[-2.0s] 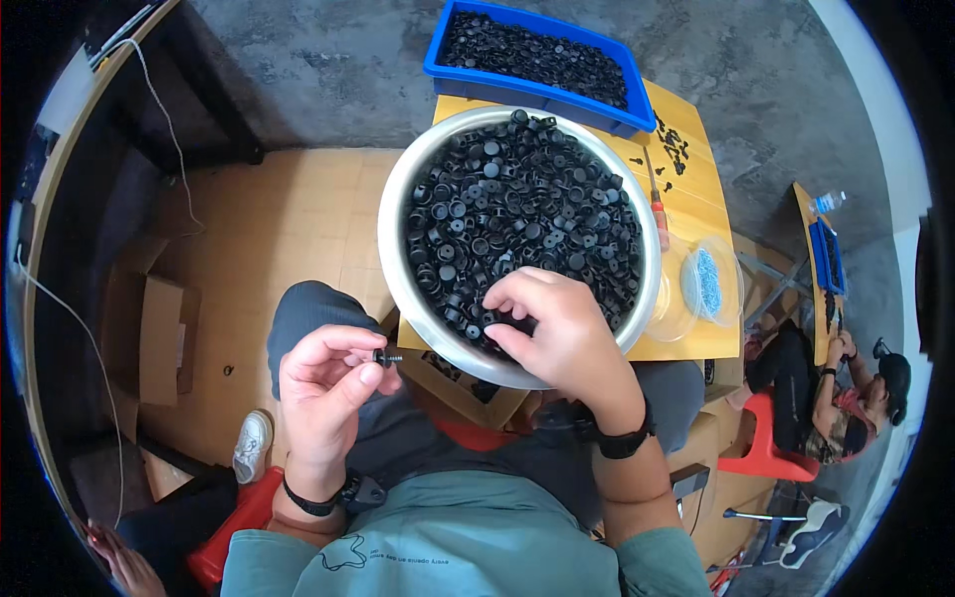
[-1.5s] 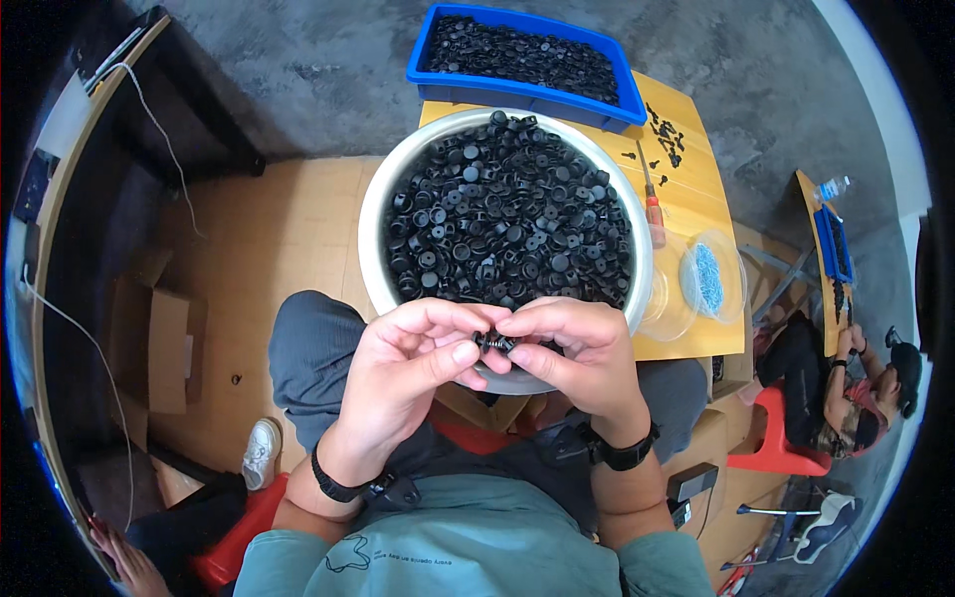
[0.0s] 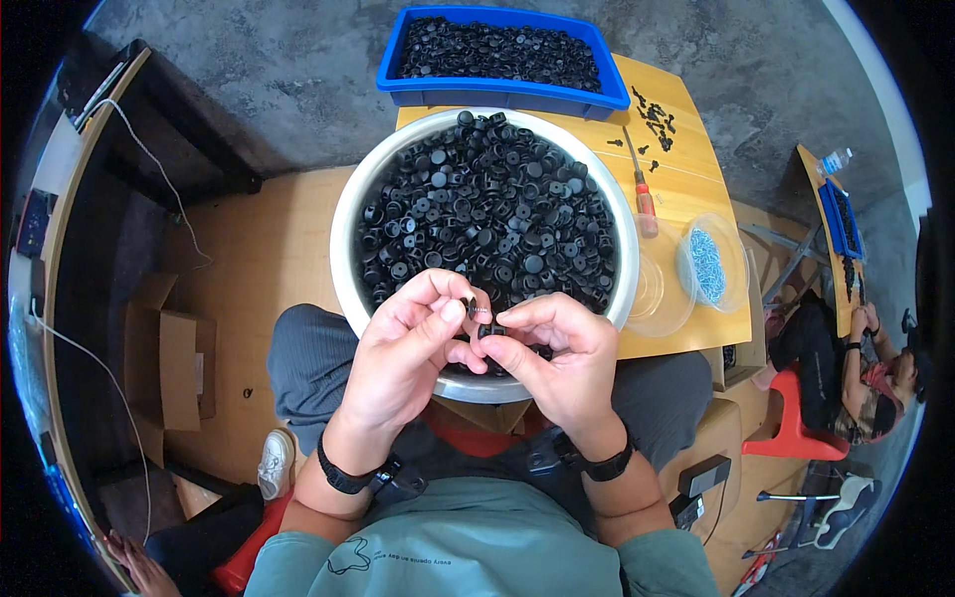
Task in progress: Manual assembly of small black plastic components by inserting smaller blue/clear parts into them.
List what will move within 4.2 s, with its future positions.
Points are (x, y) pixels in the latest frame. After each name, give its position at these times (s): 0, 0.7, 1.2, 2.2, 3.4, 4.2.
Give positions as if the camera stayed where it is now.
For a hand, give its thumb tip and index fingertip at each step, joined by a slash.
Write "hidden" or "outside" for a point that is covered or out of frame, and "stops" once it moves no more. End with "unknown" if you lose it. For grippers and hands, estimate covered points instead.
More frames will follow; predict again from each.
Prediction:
black plastic plunger with spring: (470, 306) (458, 327) (483, 399) (485, 427) (482, 410) (490, 441)
black plastic slotted cap: (489, 333) (527, 328) (508, 388) (505, 426) (495, 410) (499, 441)
left hand: (452, 303)/(471, 292) (443, 333)/(455, 308) (461, 413)/(480, 373) (475, 441)/(476, 404) (479, 433)/(479, 406) (497, 458)/(489, 422)
right hand: (484, 343)/(496, 322) (520, 346)/(528, 304) (502, 411)/(510, 371) (501, 449)/(507, 400) (498, 428)/(500, 394) (514, 445)/(493, 423)

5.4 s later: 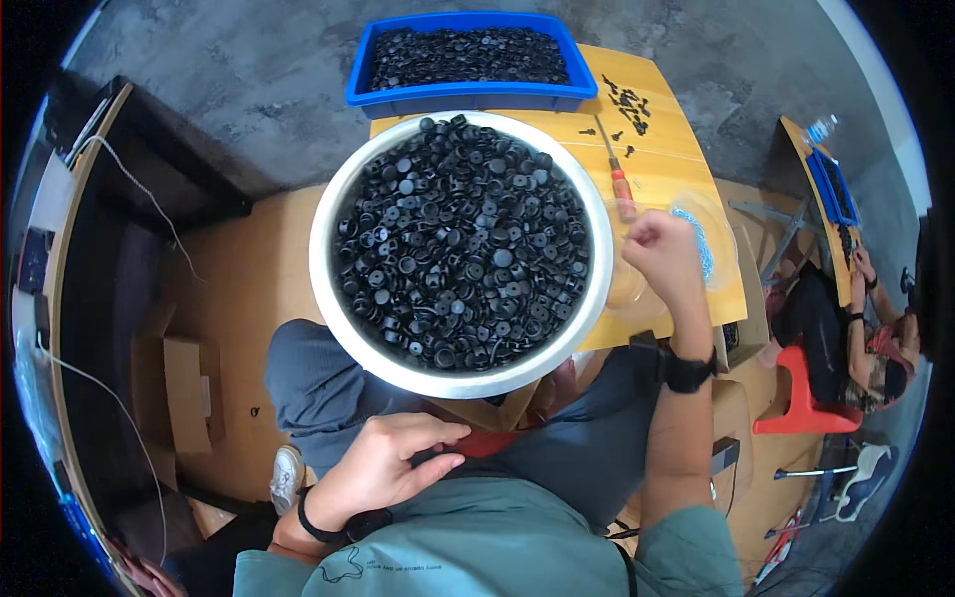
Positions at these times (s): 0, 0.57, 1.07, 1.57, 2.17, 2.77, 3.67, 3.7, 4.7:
small metal spring: hidden (532, 343) (517, 363) (649, 264) (636, 268) (622, 272) hidden hidden (384, 382)
black plastic plunger: hidden hidden hidden hidden hidden hidden (453, 388) (452, 392) (371, 383)
left hand: (457, 456)/(461, 429) (471, 339)/(476, 317) (500, 368)/(499, 361) (454, 366)/(456, 354) (399, 363)/(399, 357) (436, 305)/(444, 284) (453, 396)/(450, 371) (451, 399)/(449, 374) (370, 398)/(365, 367)
right hand: (627, 243)/(635, 236) (539, 347)/(531, 328) (527, 366)/(522, 337) (658, 269)/(651, 261) (585, 260)/(584, 264) (623, 278)/(623, 258) (466, 389)/(472, 379) (466, 393)/(470, 382) (433, 325)/(429, 302)

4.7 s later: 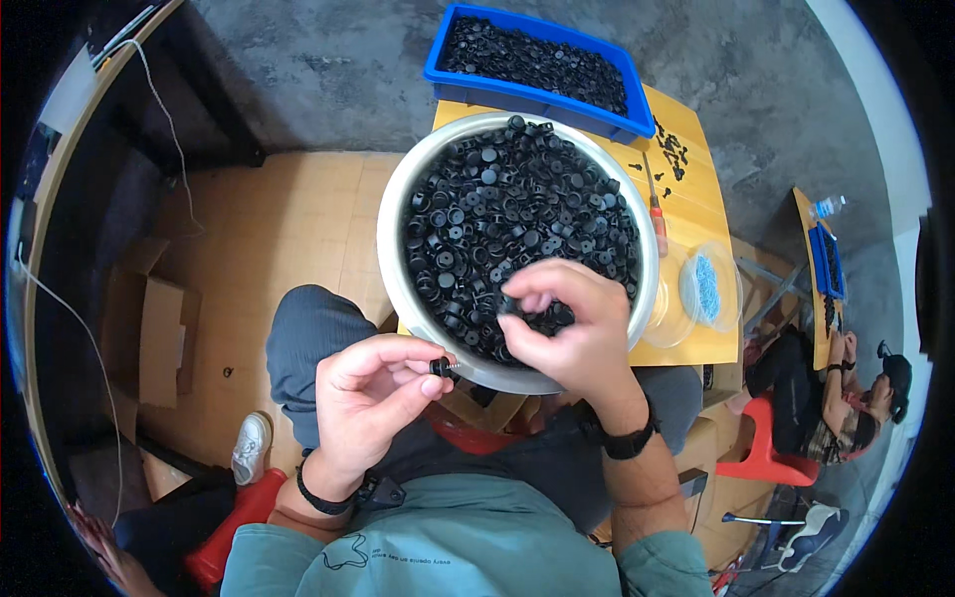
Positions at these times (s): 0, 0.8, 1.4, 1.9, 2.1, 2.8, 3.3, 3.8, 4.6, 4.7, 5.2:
small metal spring: (455, 367) (428, 363) (410, 361) (462, 379) (520, 400) (542, 407) (542, 411) hidden hidden hidden hidden
black plastic plunger: (440, 367) (412, 364) (396, 362) (447, 379) (504, 399) (528, 406) (536, 411) (537, 411) (533, 435) (538, 431) (542, 424)
black plastic slotted cap: hidden hidden (511, 349) (534, 342) (532, 385) (566, 404) (555, 409) (549, 408) (540, 435) (544, 431) (547, 423)
left hand: (435, 383)/(438, 350) (407, 379)/(403, 346) (393, 376)/(389, 344) (441, 395)/(446, 361) (490, 413)/(504, 377) (517, 424)/(526, 383) (526, 426)/(533, 398) (525, 422)/(532, 402) (541, 443)/(546, 388) (547, 441)/(548, 386) (555, 438)/(548, 403)
right hand: (509, 318)/(515, 294) (566, 386)/(568, 373) (513, 363)/(514, 347) (533, 356)/(531, 336) (528, 398)/(525, 364) (550, 425)/(576, 380) (543, 431)/(558, 385) (541, 431)/(552, 385) (551, 442)/(536, 415) (553, 441)/(537, 413) (555, 417)/(554, 371)

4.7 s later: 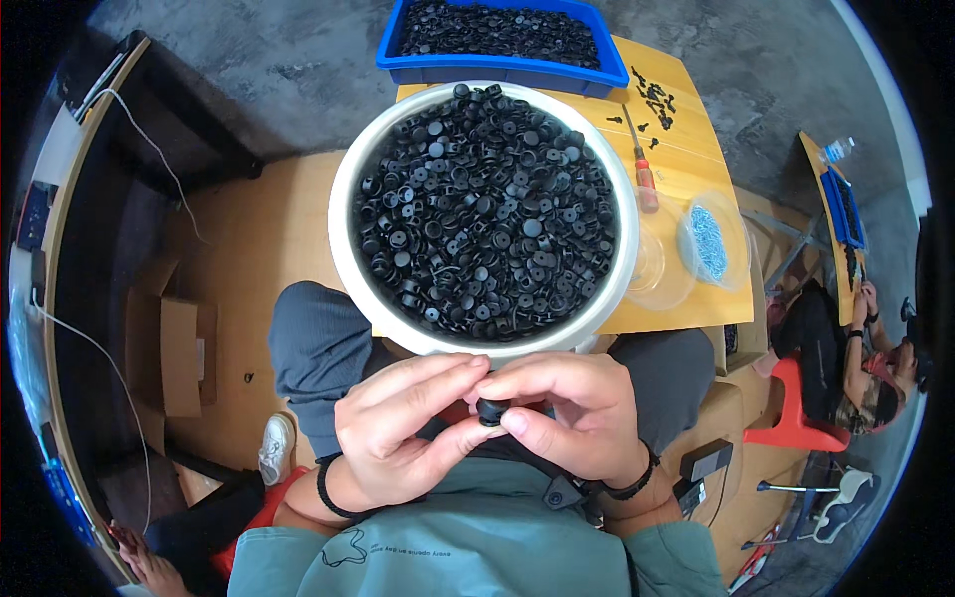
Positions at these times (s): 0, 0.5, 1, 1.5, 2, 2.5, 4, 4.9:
black plastic slotted cap: (492, 410) (503, 402) (471, 414) hidden hidden hidden hidden hidden
small metal spring: hidden hidden hidden hidden hidden (624, 320) hidden (404, 365)
black plastic plunger: hidden hidden hidden hidden hidden hidden (443, 380) (388, 362)
left hand: (501, 422)/(489, 361) (515, 418)/(502, 379) (464, 424)/(471, 401) (438, 370)/(443, 350) (449, 382)/(458, 369) (474, 305)/(477, 295) (439, 394)/(444, 368) (388, 381)/(383, 342)
right hand: (505, 421)/(481, 391) (513, 395)/(508, 345) (641, 298)/(643, 293) (606, 249)/(604, 254) (639, 253)/(640, 251) (625, 324)/(631, 315) (461, 373)/(464, 355) (458, 292)/(471, 274)

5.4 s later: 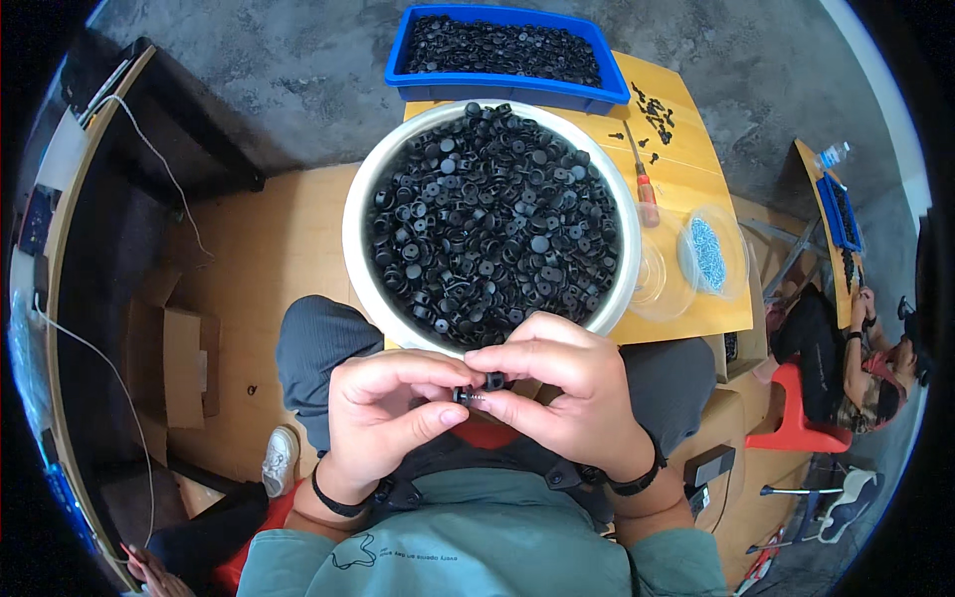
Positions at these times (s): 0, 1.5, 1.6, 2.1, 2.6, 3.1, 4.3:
black plastic plunger: (461, 396) (495, 392) (493, 393) (501, 402) (500, 429) hidden hidden
black plastic slotted cap: (494, 381) (507, 390) (506, 392) (507, 399) (504, 428) hidden hidden
left hand: (455, 412)/(461, 372) (493, 406)/(486, 380) (492, 411)/(489, 385) (512, 430)/(506, 368) (505, 437)/(499, 415) (462, 407)/(467, 391) (472, 277)/(480, 258)
right hand: (482, 400)/(477, 359) (511, 408)/(509, 367) (509, 408)/(507, 372) (523, 405)/(512, 359) (519, 428)/(493, 349) (628, 244)/(625, 237) (649, 263)/(648, 245)

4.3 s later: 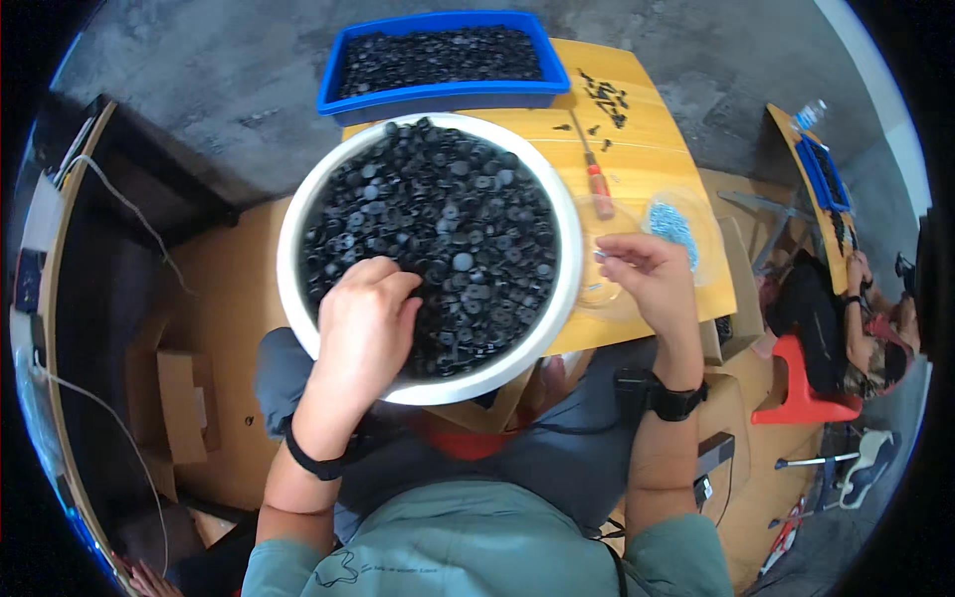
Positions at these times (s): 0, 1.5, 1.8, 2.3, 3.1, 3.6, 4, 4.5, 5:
tangled small metal springs: (601, 255) (556, 358) (559, 358) (552, 364) (560, 345) (500, 390) (487, 402) (491, 391) (467, 393)
black plastic plunger: hidden hidden hidden (506, 378) (478, 358) (451, 366) (452, 407) (462, 400) (457, 397)
left hand: (410, 300)/(414, 281) (545, 341)/(542, 372) (550, 347)/(545, 382) (543, 359)/(533, 376) (467, 311)/(518, 335) (435, 372)/(461, 335) (472, 419)/(455, 380) (475, 406)/(458, 381) (452, 409)/(458, 381)
right hand: (604, 262)/(601, 242) (574, 361)/(574, 350) (574, 359)/(581, 350) (556, 373)/(546, 371) (553, 357)/(555, 342) (485, 400)/(498, 384) (471, 411)/(488, 395) (470, 393)/(488, 384) (464, 402)/(477, 394)

